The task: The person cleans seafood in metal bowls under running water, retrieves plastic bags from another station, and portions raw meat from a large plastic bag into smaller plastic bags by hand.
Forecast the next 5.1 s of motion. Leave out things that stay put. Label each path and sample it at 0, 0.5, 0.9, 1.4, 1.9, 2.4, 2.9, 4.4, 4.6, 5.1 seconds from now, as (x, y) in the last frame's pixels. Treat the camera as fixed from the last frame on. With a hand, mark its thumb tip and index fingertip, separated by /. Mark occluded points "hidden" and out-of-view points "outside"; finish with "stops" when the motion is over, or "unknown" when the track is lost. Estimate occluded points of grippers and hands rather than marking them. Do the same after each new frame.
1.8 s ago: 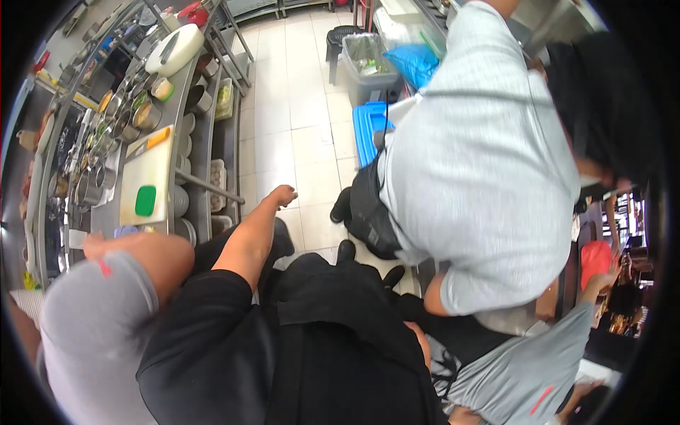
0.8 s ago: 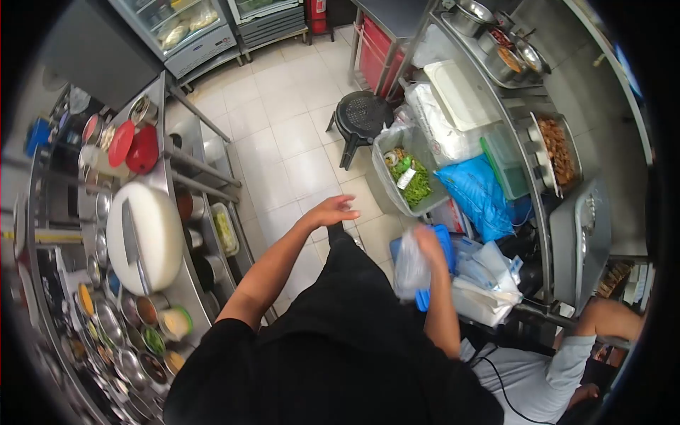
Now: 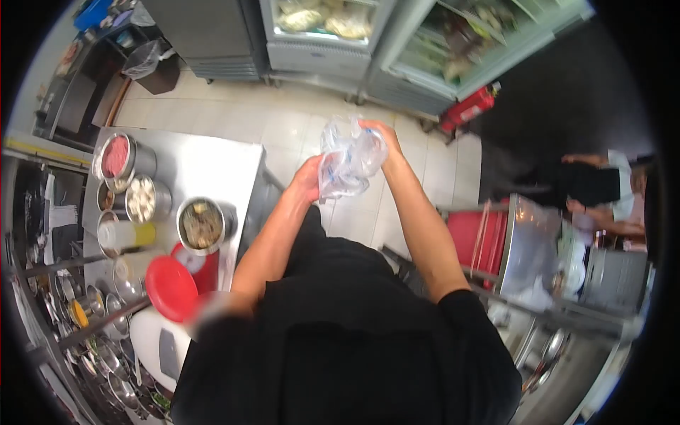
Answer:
clear plastic bag: (348, 157) (272, 55) (213, 44) (125, 59) (86, 80) (75, 73) (67, 44) (58, 68) (59, 55) (89, 28)
small clear plastic portion bag: hidden hidden hidden hidden hidden hidden (87, 41) (89, 32) (88, 30) (89, 22)
left hand: (333, 148)/(347, 150) (253, 73)/(251, 60) (216, 42)/(210, 51) (133, 69)/(133, 76) (86, 85)/(86, 86) (78, 78)/(77, 79) (64, 49)/(68, 48) (54, 70)/(54, 72) (56, 57)/(55, 60) (90, 32)/(88, 34)
right hand: (361, 118)/(365, 118) (278, 44)/(280, 45) (208, 52)/(211, 51) (133, 51)/(136, 51) (97, 74)/(98, 72) (79, 67)/(80, 65) (89, 37)/(89, 38) (87, 30)/(87, 33) (84, 29)/(86, 30) (87, 21)/(90, 18)

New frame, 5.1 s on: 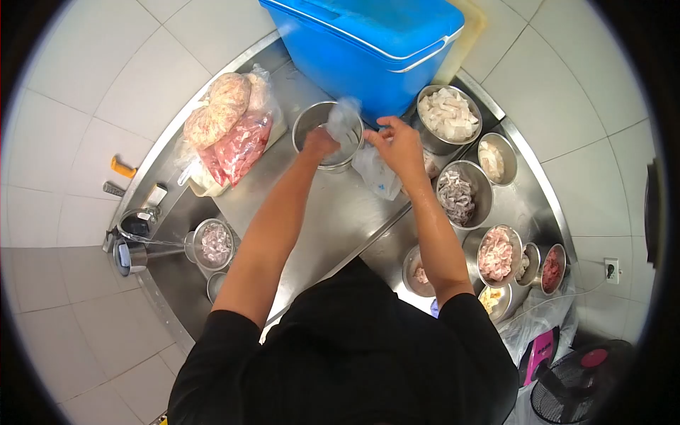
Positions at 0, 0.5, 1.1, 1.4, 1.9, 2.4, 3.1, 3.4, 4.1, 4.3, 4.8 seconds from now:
clear plastic bag: (342, 125) (319, 135) (324, 139) stops
large plastic bag of pale pink meat pieces: (258, 89) (258, 89) (256, 88) (257, 93) (263, 117) (266, 216) (260, 219) (268, 212) (269, 216) (273, 219) (275, 222)
left hand: (336, 138)/(323, 126) (294, 112)/(291, 101) (231, 121)/(205, 105) (221, 120)/(197, 108) (230, 128)/(217, 113) (231, 199)/(239, 200) (258, 207)/(250, 208) (227, 211)/(219, 214) (267, 207)/(263, 198) (260, 202)/(256, 195) (259, 199)/(259, 199)
right hand: (367, 133)/(380, 120) (326, 108)/(332, 110) (256, 87)/(260, 74) (246, 83)/(253, 75) (249, 97)/(237, 90) (254, 211)/(258, 199) (263, 201)/(258, 187) (303, 198)/(299, 184) (279, 207)/(281, 204) (290, 213)/(295, 210) (271, 210)/(274, 208)

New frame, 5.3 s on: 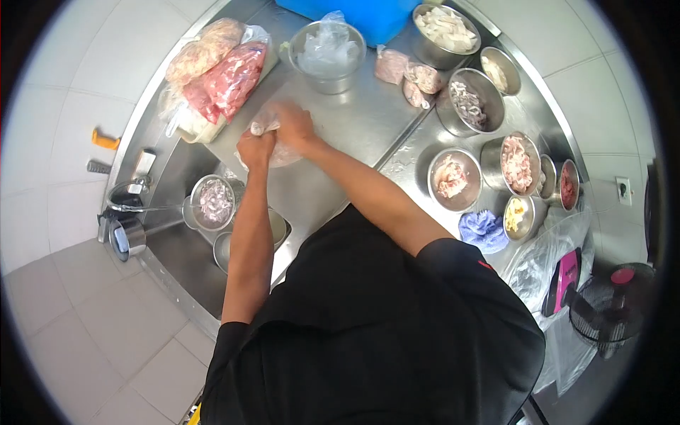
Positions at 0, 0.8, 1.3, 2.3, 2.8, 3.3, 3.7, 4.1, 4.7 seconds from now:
small clear plastic portion bag: hidden hidden hidden (269, 54) (230, 174) (272, 204) (251, 210) (265, 207) (276, 208)
left hand: (272, 126)/(261, 131) (248, 116)/(237, 123) (274, 123)/(243, 112) (279, 75)/(246, 67) (205, 175)/(197, 171) (258, 172)/(255, 163) (237, 204)/(225, 183) (249, 204)/(234, 186) (261, 206)/(244, 190)
right hand: (273, 124)/(273, 107) (300, 126)/(304, 112) (296, 124)/(295, 102) (270, 49)/(277, 53) (254, 136)/(254, 128) (274, 134)/(270, 121) (292, 113)/(289, 99) (285, 138)/(280, 129) (280, 136)/(271, 130)

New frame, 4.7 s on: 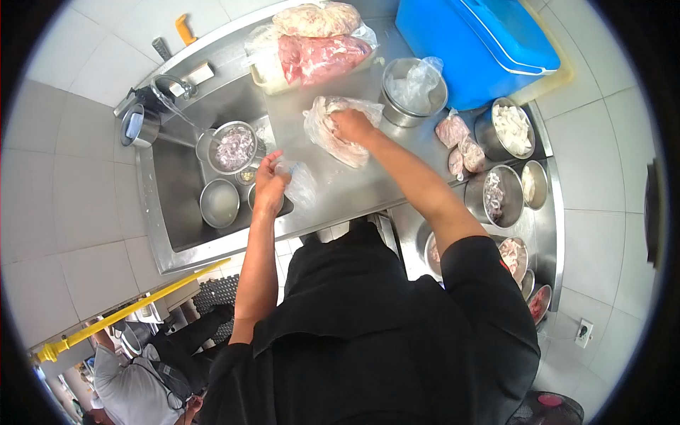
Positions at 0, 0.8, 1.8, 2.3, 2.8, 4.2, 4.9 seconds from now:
small clear plastic portion bag: (299, 184) (288, 169) (301, 168) (286, 172) (270, 179) (292, 169) (301, 171)
left hand: (288, 174)/(282, 152) (275, 154)/(269, 154) (293, 155)/(294, 149) (270, 156)/(276, 152) (254, 164)/(259, 161) (283, 147)/(284, 153) (290, 157)/(294, 155)
right hand: (336, 129)/(332, 119) (338, 109)/(335, 109) (306, 152)/(302, 148) (331, 131)/(326, 124) (352, 146)/(339, 125) (339, 127)/(322, 128) (310, 164)/(300, 163)

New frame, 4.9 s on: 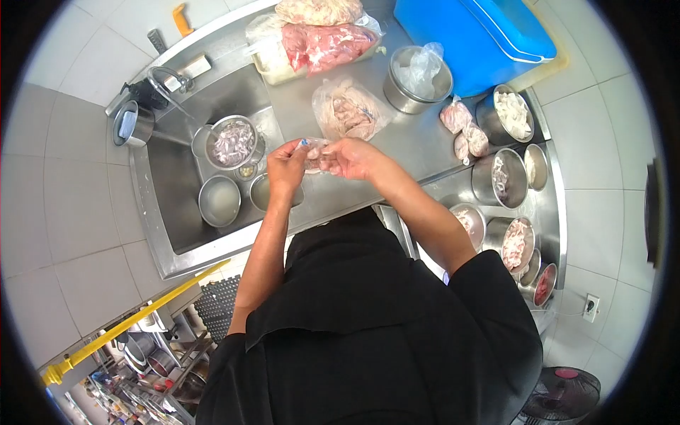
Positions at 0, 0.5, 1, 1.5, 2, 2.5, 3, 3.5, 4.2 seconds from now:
small clear plastic portion bag: (317, 157) (305, 150) (296, 154) (301, 146) (325, 154) (325, 153) (320, 156) stops
left hand: (305, 144)/(309, 141) (285, 140)/(290, 140) (278, 144)/(283, 147) (280, 138)/(287, 137) (308, 131)/(311, 138) (312, 132)/(316, 139) (314, 138)/(316, 143) (299, 141)/(308, 145) (299, 143)/(307, 148)
right hand: (326, 150)/(315, 149) (342, 106)/(334, 102) (353, 98)/(353, 95) (345, 110)/(342, 98) (355, 116)/(356, 107) (337, 138)/(329, 136) (322, 153)/(325, 154) (361, 137)/(348, 127) (357, 133)/(355, 126)

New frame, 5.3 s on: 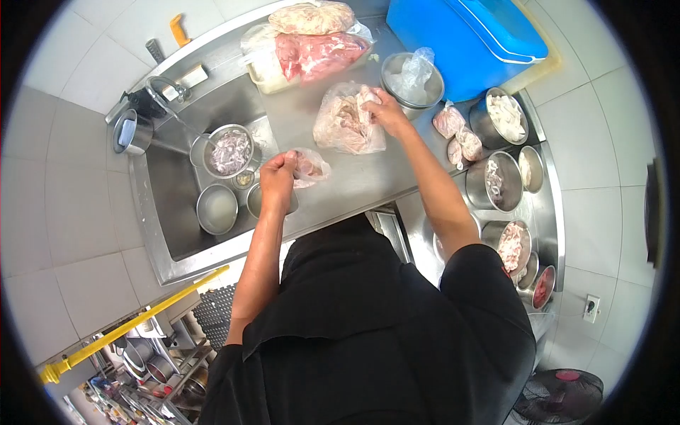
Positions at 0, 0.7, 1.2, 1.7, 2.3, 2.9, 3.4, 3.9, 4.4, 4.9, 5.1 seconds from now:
clear plastic bag: (413, 76) (413, 76) (413, 76) (413, 76) (413, 70) (390, 60) (354, 82) (290, 137) (272, 167) (295, 162) (309, 164)
small clear plastic portion bag: (310, 168) (327, 164) (414, 165) (459, 182) (455, 186) stops
left hand: (293, 150)/(302, 155) (321, 149)/(324, 154) (418, 147)/(418, 150) (441, 182)/(443, 173) (423, 86)/(416, 74) (393, 36)/(400, 39) (356, 73)/(361, 66) (282, 140)/(286, 132) (264, 158)/(270, 153) (295, 138)/(298, 150) (315, 143)/(314, 152)
right hand: (364, 104)/(363, 91) (339, 147)/(340, 152) (427, 171)/(433, 172) (479, 191)/(482, 192) (501, 182)/(503, 180) (469, 129)/(473, 122) (384, 96)/(390, 89) (322, 134)/(332, 134) (335, 168)/(344, 154) (471, 171)/(472, 166) (474, 147)/(473, 146)

